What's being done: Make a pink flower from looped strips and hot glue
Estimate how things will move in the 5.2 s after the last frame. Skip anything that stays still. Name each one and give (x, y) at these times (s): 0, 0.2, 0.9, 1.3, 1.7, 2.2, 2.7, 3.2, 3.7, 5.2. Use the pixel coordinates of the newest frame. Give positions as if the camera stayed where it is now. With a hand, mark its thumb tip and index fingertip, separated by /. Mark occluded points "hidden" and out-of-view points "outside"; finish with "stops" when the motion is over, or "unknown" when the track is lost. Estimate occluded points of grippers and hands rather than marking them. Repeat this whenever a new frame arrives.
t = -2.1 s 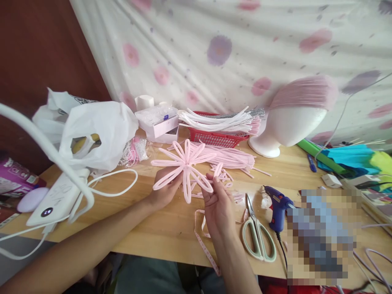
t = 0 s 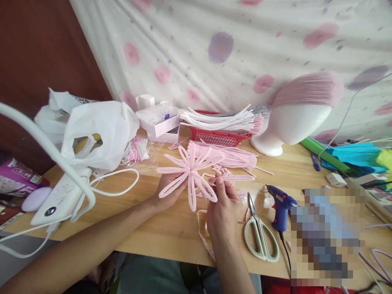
pink looped pipe-cleaner flower: (191, 171) (192, 171) (196, 176) (196, 178) (196, 179) (197, 180) (196, 180) (196, 183) (197, 185) (194, 186)
pink pipe-cleaner petal loop: (233, 179) (236, 180) (222, 169) (223, 172) (221, 173) (220, 171) (217, 169) (215, 169) (215, 170) (210, 167)
left hand: (195, 177)/(197, 181) (193, 178)/(196, 178) (197, 183)/(198, 184) (196, 185)/(198, 185) (196, 190)/(198, 187) (193, 188)/(199, 182) (196, 183)/(193, 192) (199, 188)/(192, 196) unknown
right hand: (218, 178)/(214, 181) (221, 180)/(217, 183) (205, 175)/(201, 178) (207, 176)/(205, 183) stops

